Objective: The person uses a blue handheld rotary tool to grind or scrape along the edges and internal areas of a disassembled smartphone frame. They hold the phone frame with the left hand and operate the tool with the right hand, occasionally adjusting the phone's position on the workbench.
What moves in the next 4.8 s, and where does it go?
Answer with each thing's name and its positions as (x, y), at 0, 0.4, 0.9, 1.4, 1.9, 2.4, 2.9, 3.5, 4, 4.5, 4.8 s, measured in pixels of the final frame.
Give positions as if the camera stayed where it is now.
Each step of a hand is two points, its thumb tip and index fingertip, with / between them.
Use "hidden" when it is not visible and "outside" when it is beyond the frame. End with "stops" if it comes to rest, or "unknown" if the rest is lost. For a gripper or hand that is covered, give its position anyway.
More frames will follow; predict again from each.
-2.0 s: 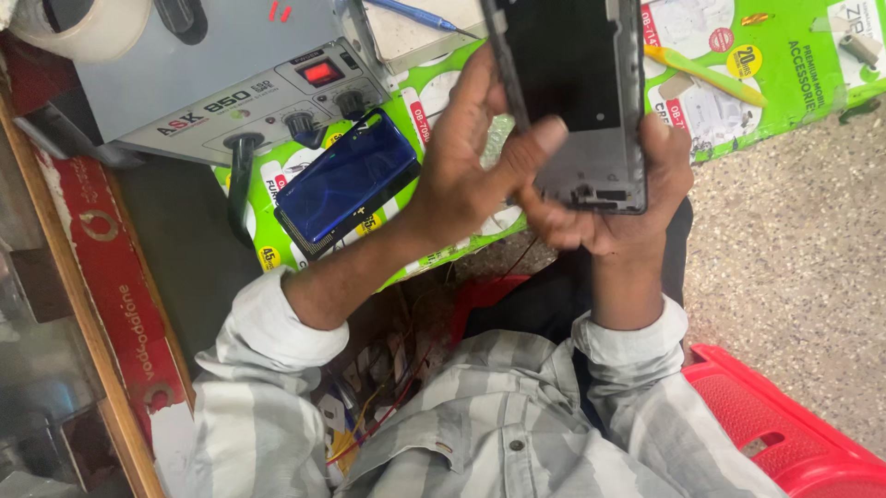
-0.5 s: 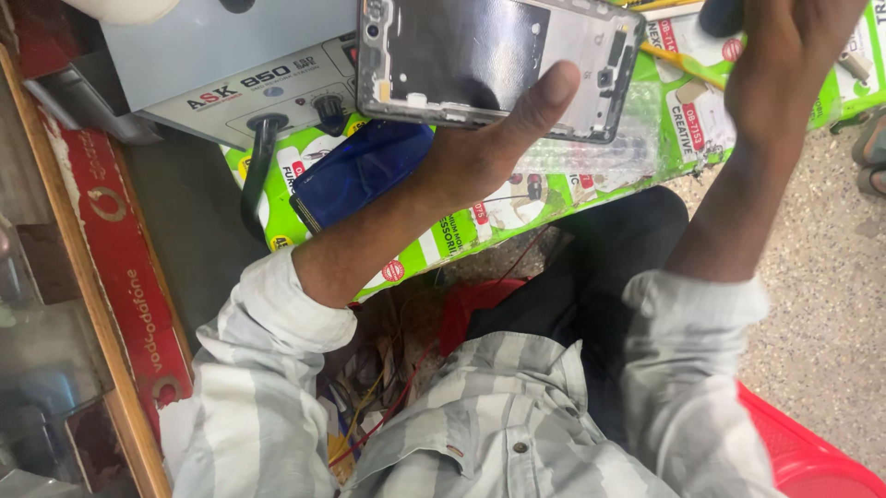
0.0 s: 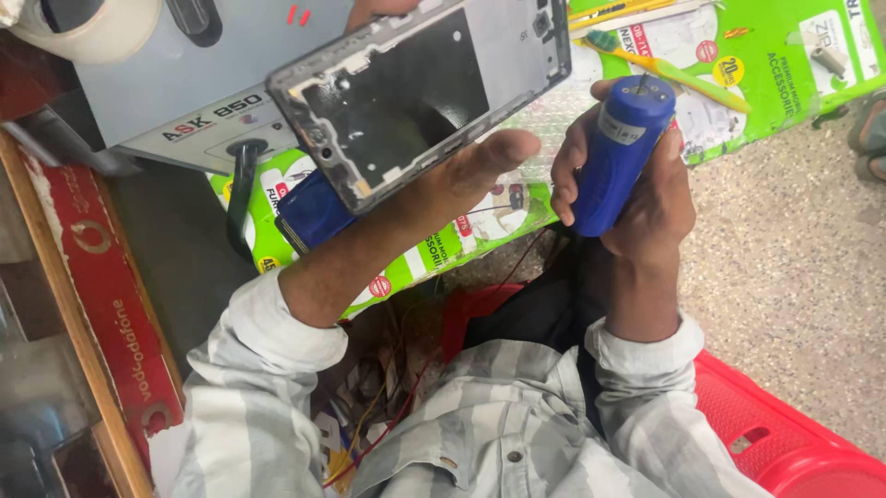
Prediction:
disassembled smartphone frame: (422, 94) (450, 90) (484, 116) (474, 121) (467, 123) (470, 122) (460, 130) (465, 127) (463, 131) (454, 137) (461, 133)
blue handheld rotary tool: (620, 159) (563, 211) (540, 234) (540, 225) (551, 221) (564, 213) (594, 200) (552, 219) (557, 217) (547, 214) (537, 217)
left hand: (530, 139)/(528, 94) (488, 124)/(520, 76) (501, 124)/(471, 14) (455, 162)/(437, 46) (456, 173)/(438, 50) (453, 206)/(435, 78) (449, 221)/(430, 88) (448, 237)/(423, 101) (453, 262)/(406, 111) (475, 257)/(427, 129) (477, 264)/(438, 130)
right hand: (691, 129)/(603, 90) (621, 191)/(539, 160) (570, 230)/(515, 194) (571, 226)/(534, 178) (582, 224)/(540, 179) (597, 219)/(552, 169) (631, 209)/(578, 164) (584, 226)/(539, 176) (602, 218)/(548, 176) (579, 212)/(529, 179) (564, 218)/(522, 169)

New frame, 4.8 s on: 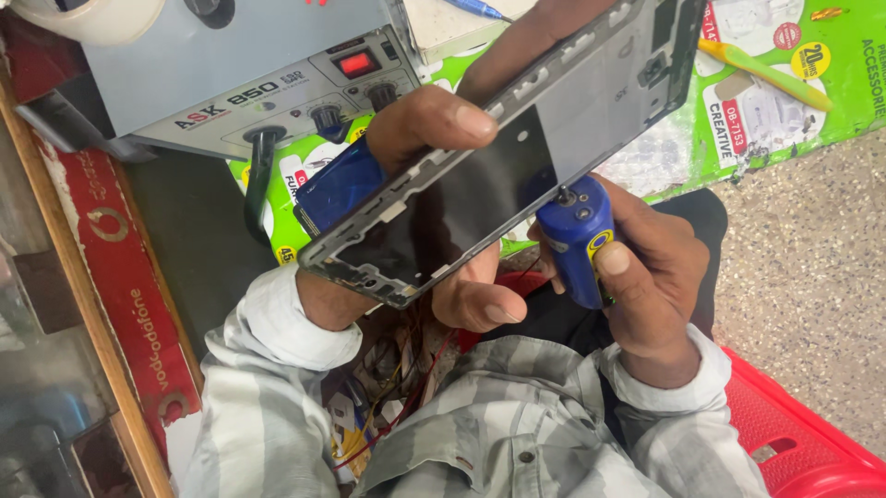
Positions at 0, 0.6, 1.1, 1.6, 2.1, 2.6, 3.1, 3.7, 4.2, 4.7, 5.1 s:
disassembled smartphone frame: (509, 155) (522, 154) (516, 164) (502, 154) (490, 151) (489, 151) (488, 146) (557, 120) (601, 53) outside outside
blue handheld rotary tool: (579, 242) (583, 242) (607, 231) (612, 230) (616, 227) (617, 227) (616, 229) (650, 225) (696, 186) (735, 68) (758, 45)
left hand: (512, 300)/(484, 151) (512, 313)/(500, 155) (483, 324)/(479, 164) (458, 283)/(467, 101) (441, 272)/(456, 75) (437, 263)/(449, 91) (435, 232)/(454, 76) (534, 152)/(583, 47) (593, 70)/outside outside outside
right hand: (613, 253)/(566, 183) (619, 249)/(566, 195) (659, 232)/(589, 198) (657, 237)/(588, 198) (658, 238)/(601, 181) (661, 238)/(604, 183) (664, 234)/(604, 176) (689, 182)/(637, 117) (726, 134)/(680, 82) (775, 13)/outside outside

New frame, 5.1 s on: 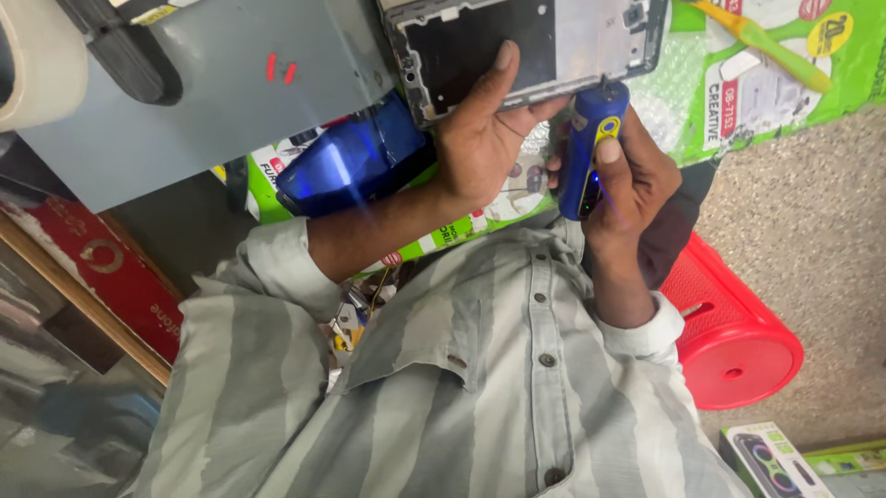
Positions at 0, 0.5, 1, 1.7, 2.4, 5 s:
disassembled smartphone frame: (529, 44) (531, 59) (529, 73) (517, 76) (538, 77) (611, 159)
blue handheld rotary tool: (592, 152) (562, 163) (577, 159) (545, 164) (573, 172) (577, 166)
left hand: (496, 57)/(556, 54) (496, 79)/(541, 66) (500, 100)/(565, 103) (498, 125)/(522, 96) (500, 113)/(533, 78) (573, 197)/(619, 118)
right hand: (609, 133)/(585, 93) (577, 153)/(575, 105) (589, 154)/(574, 109) (537, 165)/(523, 132) (578, 179)/(564, 125) unknown

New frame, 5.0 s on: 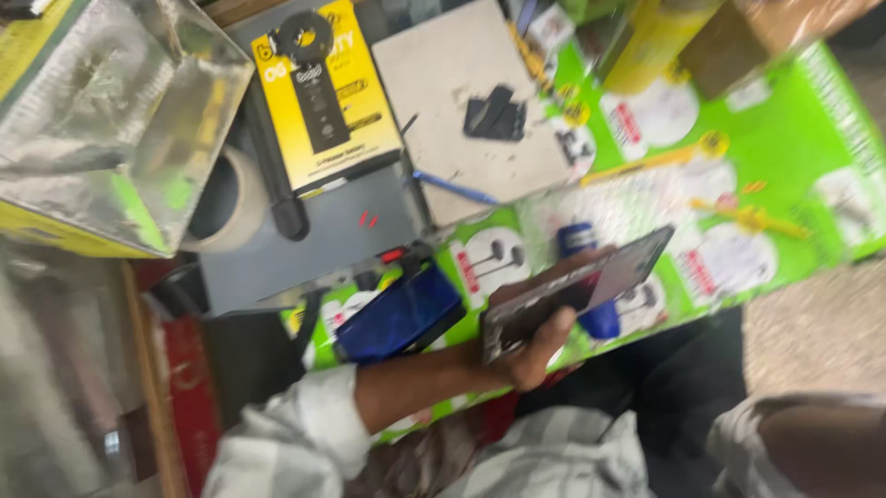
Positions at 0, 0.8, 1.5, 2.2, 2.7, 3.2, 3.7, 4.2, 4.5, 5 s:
disassembled smartphone frame: (574, 290) (529, 273) (524, 277) (517, 272) (531, 268) (516, 235) (504, 232) (535, 252) (542, 256) (542, 258)
blue handheld rotary tool: (587, 279) (587, 279) (587, 279) (568, 334) (568, 340) (662, 291) (592, 321) (561, 335) (551, 339) (553, 332)
left hand: (555, 315)/(574, 268) (520, 283)/(534, 268) (519, 299)/(526, 284) (509, 304)/(517, 277) (522, 289)/(532, 268) (505, 263)/(521, 222) (487, 241)/(524, 217) (517, 275)/(524, 298) (515, 281)/(531, 317) (498, 281)/(550, 317)

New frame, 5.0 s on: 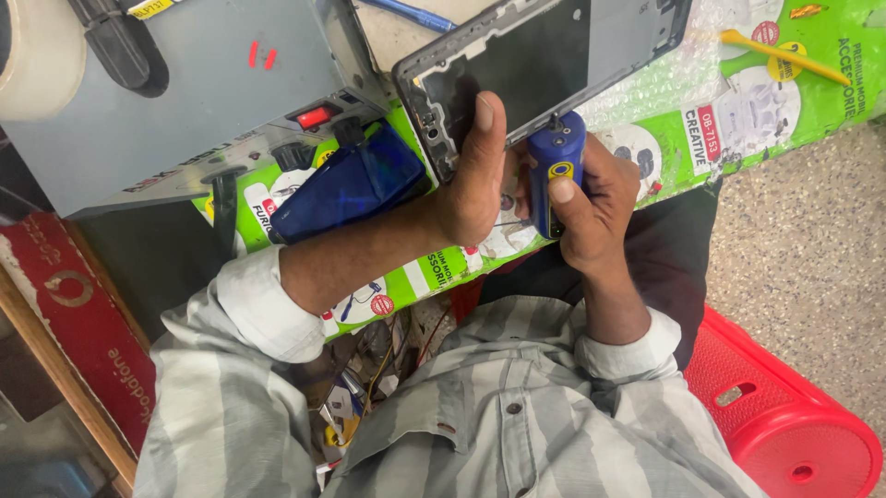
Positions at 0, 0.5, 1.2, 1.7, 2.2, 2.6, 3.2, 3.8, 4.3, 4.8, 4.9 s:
disassembled smartphone frame: (545, 72) (537, 73) (537, 74) (543, 67) (549, 75) (552, 73) (559, 69) (532, 66) (534, 147) (508, 158) (503, 164)
blue handheld rotary tool: (556, 176) (552, 173) (590, 154) (554, 176) (561, 176) (564, 173) (568, 173) (593, 163) (770, 173) (691, 130) (686, 130)
left hand: (483, 107)/(548, 160) (482, 109)/(543, 145) (474, 117)/(566, 111) (503, 111)/(538, 177) (498, 117)/(540, 181) (500, 116)/(548, 179) (502, 104)/(563, 157) (477, 96)/(524, 72) (560, 112)/(550, 93) (551, 149)/(516, 44) (551, 151)/(513, 42)
right hand: (559, 180)/(532, 160) (557, 177)/(530, 161) (606, 158)/(557, 141) (565, 179)/(532, 163) (569, 176)/(533, 158) (573, 173)/(534, 155) (591, 171)/(547, 157) (629, 161)/(564, 148) (857, 198)/(741, 151) (730, 110)/(710, 67) (715, 95)/(684, 65)

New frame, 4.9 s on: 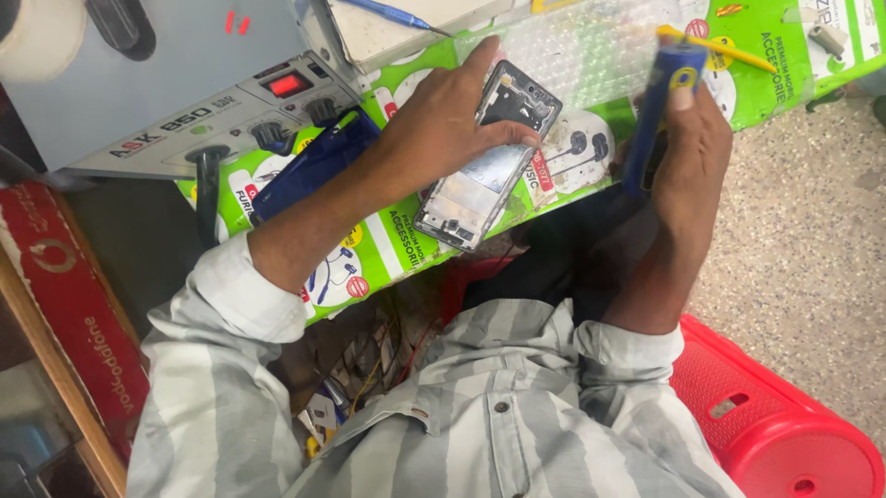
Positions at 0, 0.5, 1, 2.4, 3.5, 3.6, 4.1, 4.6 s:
disassembled smartphone frame: (489, 156) (463, 188) (478, 147) (561, 120) stops
blue handheld rotary tool: (662, 118) (629, 157) (641, 138) (488, 51) (526, 87) (533, 88) stops
thin metal scraper tool: hidden hidden hidden outside (733, 57) (733, 59) (727, 71) (726, 74)
left hand: (535, 144)/(495, 39) (520, 177)/(487, 145) (521, 135)/(501, 63) (532, 55)/(504, 13) (560, 107)/(526, 45) (563, 112)/(528, 52) stops
right hand: (687, 83)/(658, 57) (633, 127)/(603, 126) (661, 106)/(634, 79) outside (745, 22)/(740, 17) (750, 23)/(741, 24) (736, 27)/(741, 25) (725, 63)/(727, 63)

